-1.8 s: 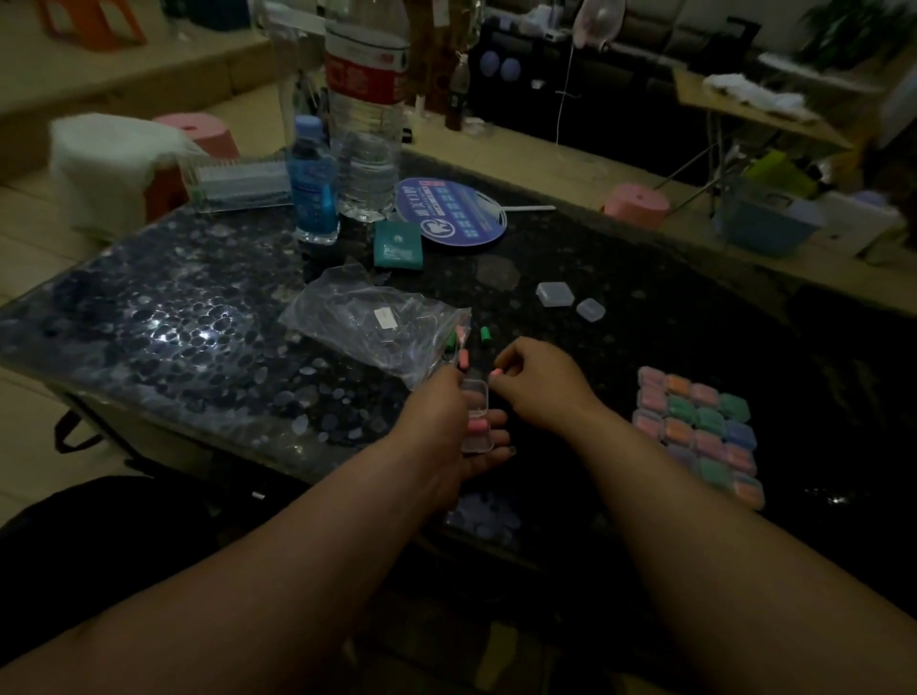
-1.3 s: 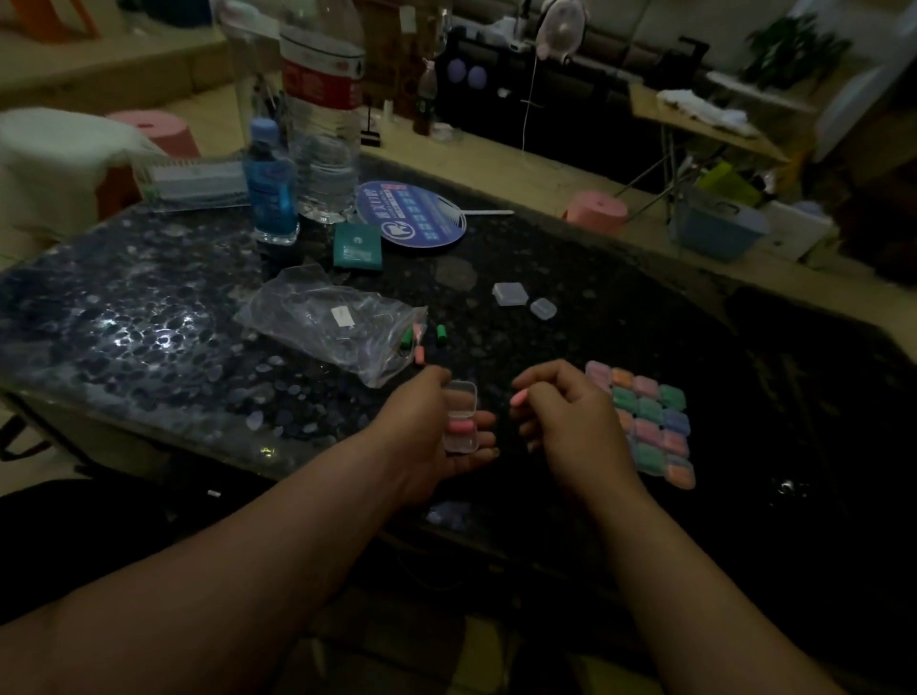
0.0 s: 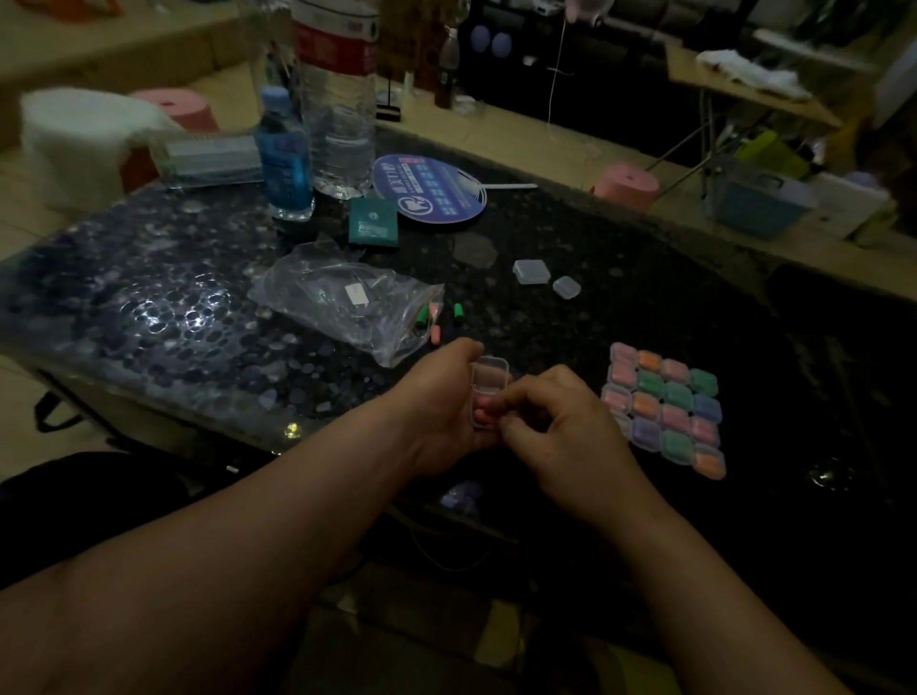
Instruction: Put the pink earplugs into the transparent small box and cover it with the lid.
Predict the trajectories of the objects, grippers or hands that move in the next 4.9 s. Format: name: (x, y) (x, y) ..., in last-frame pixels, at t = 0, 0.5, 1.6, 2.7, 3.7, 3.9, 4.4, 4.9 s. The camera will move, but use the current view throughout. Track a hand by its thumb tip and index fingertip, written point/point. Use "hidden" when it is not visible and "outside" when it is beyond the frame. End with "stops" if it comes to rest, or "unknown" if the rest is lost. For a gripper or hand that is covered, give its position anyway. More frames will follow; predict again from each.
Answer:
small clear rounded box: (489, 393) (495, 393) (533, 405) (629, 457) (618, 452) stops
small clear rounded box: (566, 287) (566, 287) (566, 287) (566, 287) (566, 287) (566, 287) (568, 284) (556, 329)
left hand: (482, 352)/(511, 376) (487, 338)/(520, 382) (531, 408)/(542, 406) (524, 371)/(529, 387) (511, 355)/(535, 349) (501, 322)/(522, 328) (472, 300)/(487, 303) (534, 357)/(522, 327)
right hand: (498, 420)/(487, 414) (480, 443)/(512, 345) (512, 416)/(509, 381) (625, 462)/(651, 475) (602, 395)/(613, 408) (597, 339)/(602, 344) (559, 290)/(576, 281) (559, 297)/(544, 335)

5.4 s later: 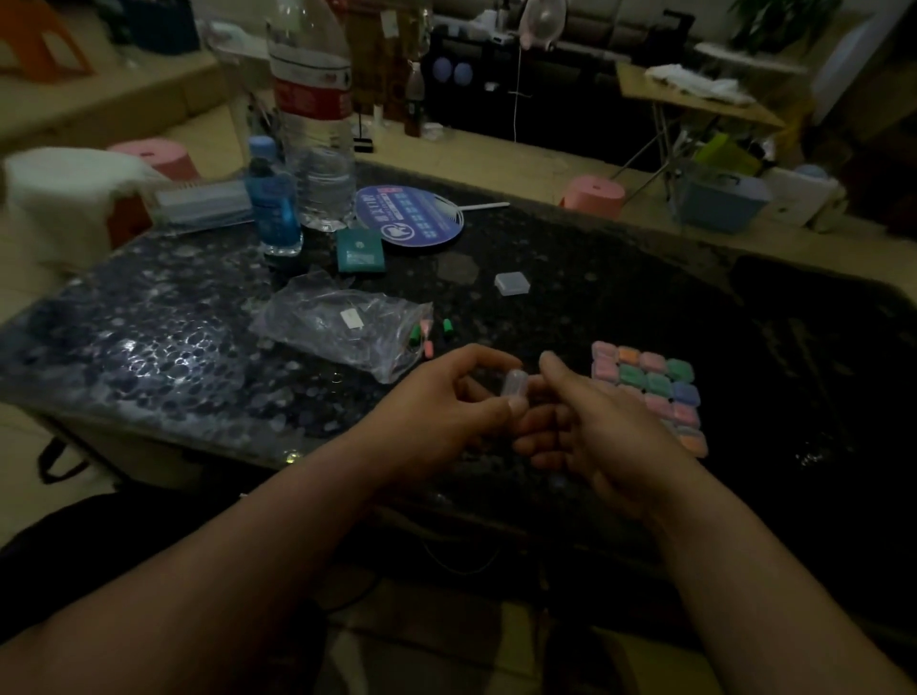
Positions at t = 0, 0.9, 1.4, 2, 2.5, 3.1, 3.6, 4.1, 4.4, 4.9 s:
small clear rounded box: (514, 387) (497, 378) (500, 389) (504, 416) (503, 422) (446, 396) (394, 369) (420, 381) (434, 387) (427, 391)
green earplug: (447, 327) (447, 327) (447, 327) (447, 327) (447, 327) (447, 327) (447, 322) (475, 340) (440, 390) (423, 401)
left hand: (526, 404)/(526, 370) (492, 378)/(507, 385) (492, 376)/(490, 390) (509, 426)/(514, 405) (490, 418)/(496, 400) (457, 377)/(468, 393) (387, 345)/(414, 357) (416, 364)/(440, 369) (438, 370)/(463, 373) (425, 370)/(461, 375)
right hand: (540, 360)/(510, 393) (500, 384)/(495, 361) (507, 374)/(499, 379) (504, 406)/(513, 415) (505, 410)/(507, 413) (464, 353)/(454, 368) (443, 324)/(456, 327) (479, 344)/(485, 344) (448, 395)/(453, 392) (434, 395)/(437, 386)

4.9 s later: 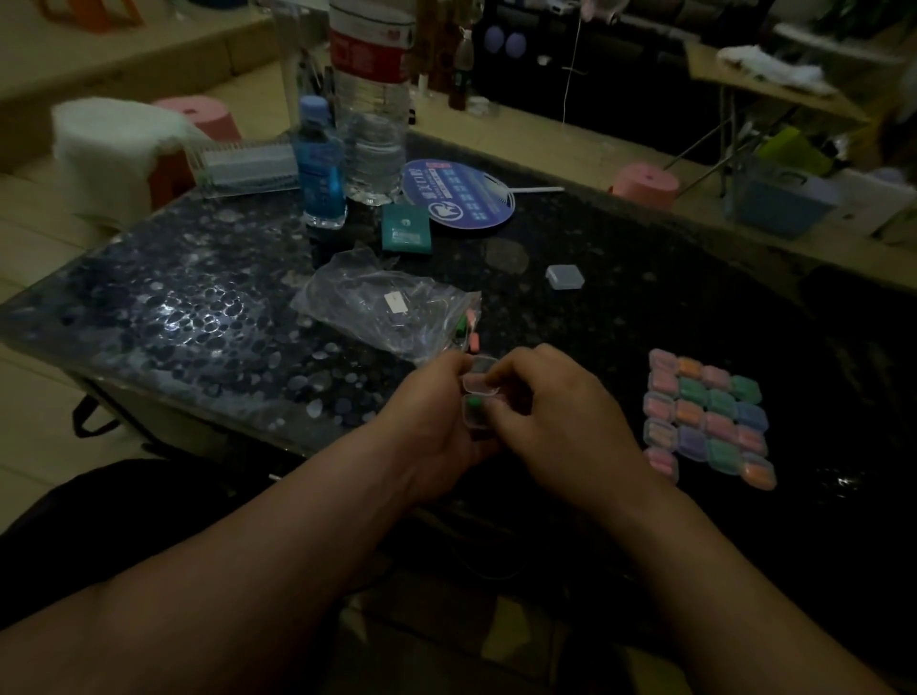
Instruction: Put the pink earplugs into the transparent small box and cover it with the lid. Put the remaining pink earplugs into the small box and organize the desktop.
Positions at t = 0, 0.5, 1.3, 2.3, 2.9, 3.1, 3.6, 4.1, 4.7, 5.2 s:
small clear rounded box: (479, 393) (444, 378) (440, 371) (486, 380) (496, 382) (502, 386) (508, 392) (553, 408) (747, 461) (708, 479)
green earplug: (474, 403) (448, 385) (446, 376) (481, 388) (496, 391) (501, 396) hidden hidden hidden hidden
green earplug: (461, 325) (461, 325) hidden (483, 403) (494, 406) (502, 411) hidden hidden hidden hidden
left hand: (478, 369)/(515, 376) (423, 348)/(463, 366) (419, 342)/(461, 360) (482, 355)/(506, 359) (484, 339)/(523, 362) (497, 323)/(542, 363) (514, 380)/(539, 372) (558, 407)/(577, 399) (630, 395)/(639, 400) (607, 391)/(619, 394)
right hand: (485, 396)/(489, 387) (469, 334)/(472, 323) (483, 315)/(475, 326) (498, 404)/(485, 396) (500, 406)/(521, 327) (490, 429)/(507, 324) (509, 412)/(514, 375) (542, 423)/(551, 384) (713, 449)/(758, 461) (682, 477)/(731, 495)

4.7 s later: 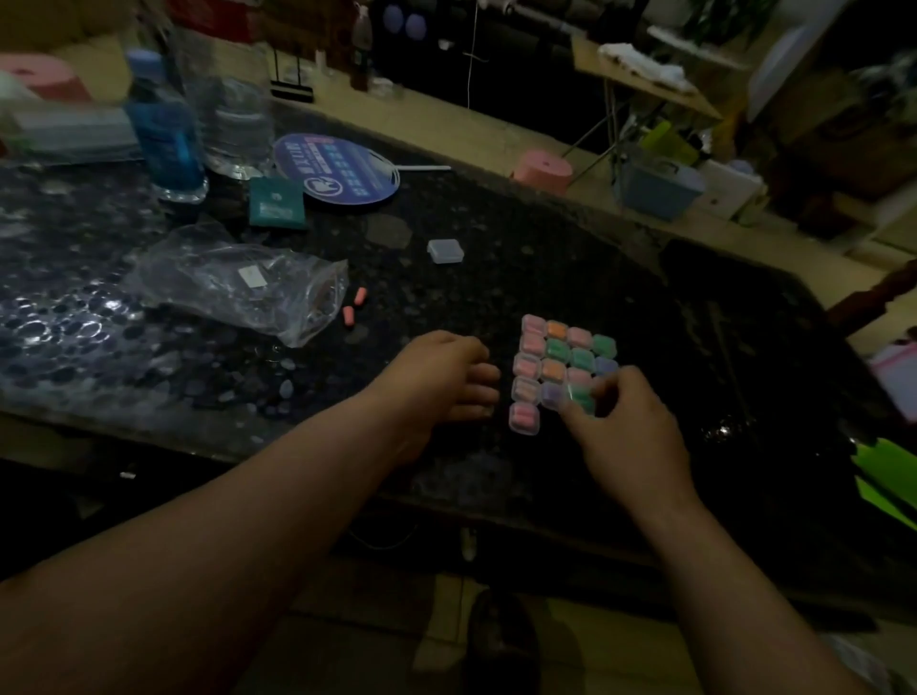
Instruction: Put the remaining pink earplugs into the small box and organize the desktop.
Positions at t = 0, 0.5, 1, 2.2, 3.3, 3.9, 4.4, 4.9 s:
small clear rounded box: (579, 400) (555, 421) stops
small clear square box: (446, 251) (446, 251) (446, 251) (495, 372) (468, 384) (459, 392) (399, 380) (340, 342)
left hand: (485, 352)/(495, 356) (464, 349)/(476, 352) (370, 291)/(398, 286) (496, 390)/(502, 362) (471, 389)/(474, 376) (437, 427)/(467, 397) (387, 330)/(424, 369) (302, 304)/(351, 332)
right hand: (563, 396)/(596, 401) (541, 425)/(580, 436) (456, 277)/(463, 269) (512, 352)/(494, 359) (485, 358)/(473, 374) (477, 342)/(466, 357) (396, 317)/(384, 338) (383, 291)/(368, 271)

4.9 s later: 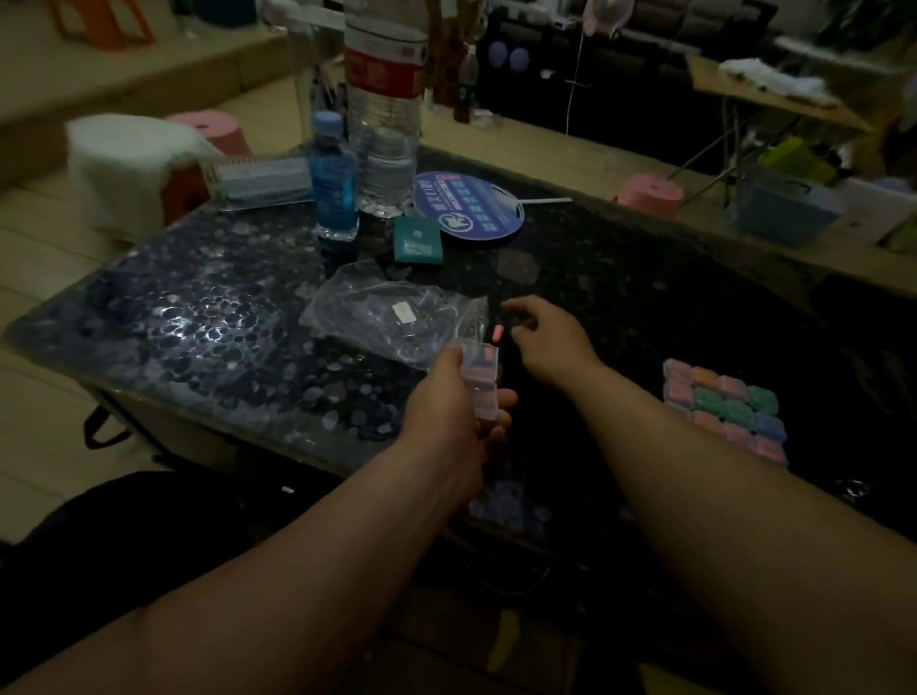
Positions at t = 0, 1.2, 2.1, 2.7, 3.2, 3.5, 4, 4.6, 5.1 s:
small clear square box: (479, 380) (520, 378) (435, 336) (534, 360) (546, 365) (569, 374) (579, 384) (574, 400) (603, 420)
pink earplug: (497, 334) (518, 389) (435, 345) (531, 376) (548, 378) (574, 387) hidden hidden hidden
pink earplug: hidden hidden (487, 349) (541, 393) (557, 392) (576, 404) hidden hidden hidden
left hand: (460, 347)/(503, 376) (500, 355)/(549, 374) (406, 317)/(459, 340) (514, 341)/(561, 363) (534, 345)/(579, 359) (553, 345)/(605, 367) (579, 356)/(638, 381) (566, 377)/(626, 411) (596, 394)/(616, 420)
right hand: (518, 329)/(502, 308) (520, 390)/(528, 392) (487, 344)/(497, 351) (540, 392)/(543, 392) (560, 385)/(581, 344) (558, 420)/(597, 311) (589, 400)/(587, 375) (591, 408)/(585, 399) (607, 441)/(615, 422)

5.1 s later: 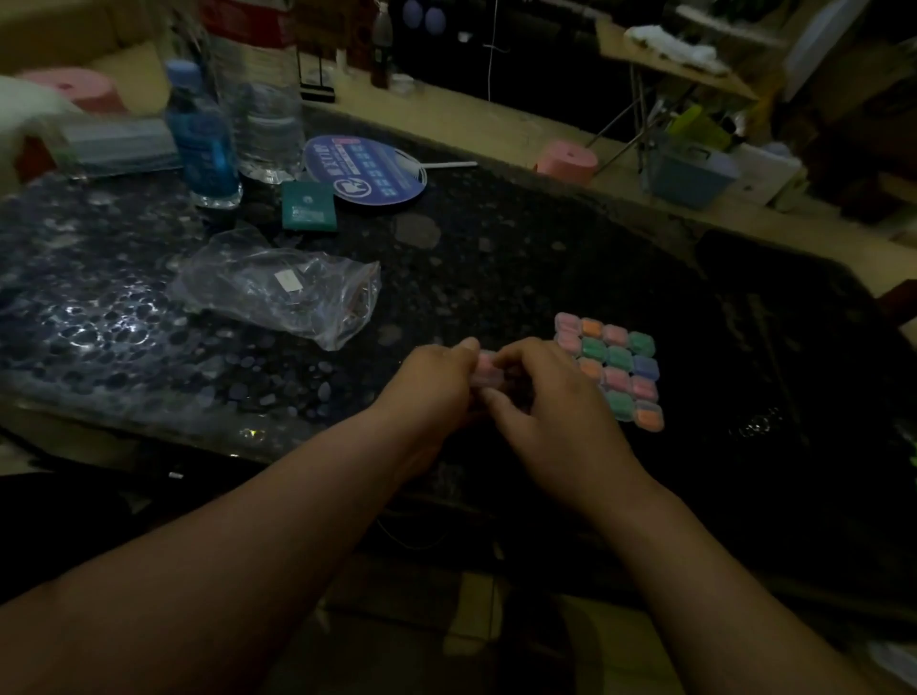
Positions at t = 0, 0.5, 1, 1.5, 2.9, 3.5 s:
small clear square box: (487, 371) (643, 406) (633, 447) (632, 438) hidden hidden
clear plastic bag: (279, 285) (279, 285) (279, 285) (279, 285) (198, 316) outside
left hand: (478, 346)/(500, 370) (556, 355)/(562, 384) (541, 362)/(544, 378) (531, 361)/(534, 376) (22, 275)/(18, 283) outside
right hand: (484, 388)/(491, 370) (642, 426)/(658, 400) (635, 459)/(647, 441) (633, 431)/(643, 431) (217, 290)/(224, 246) outside

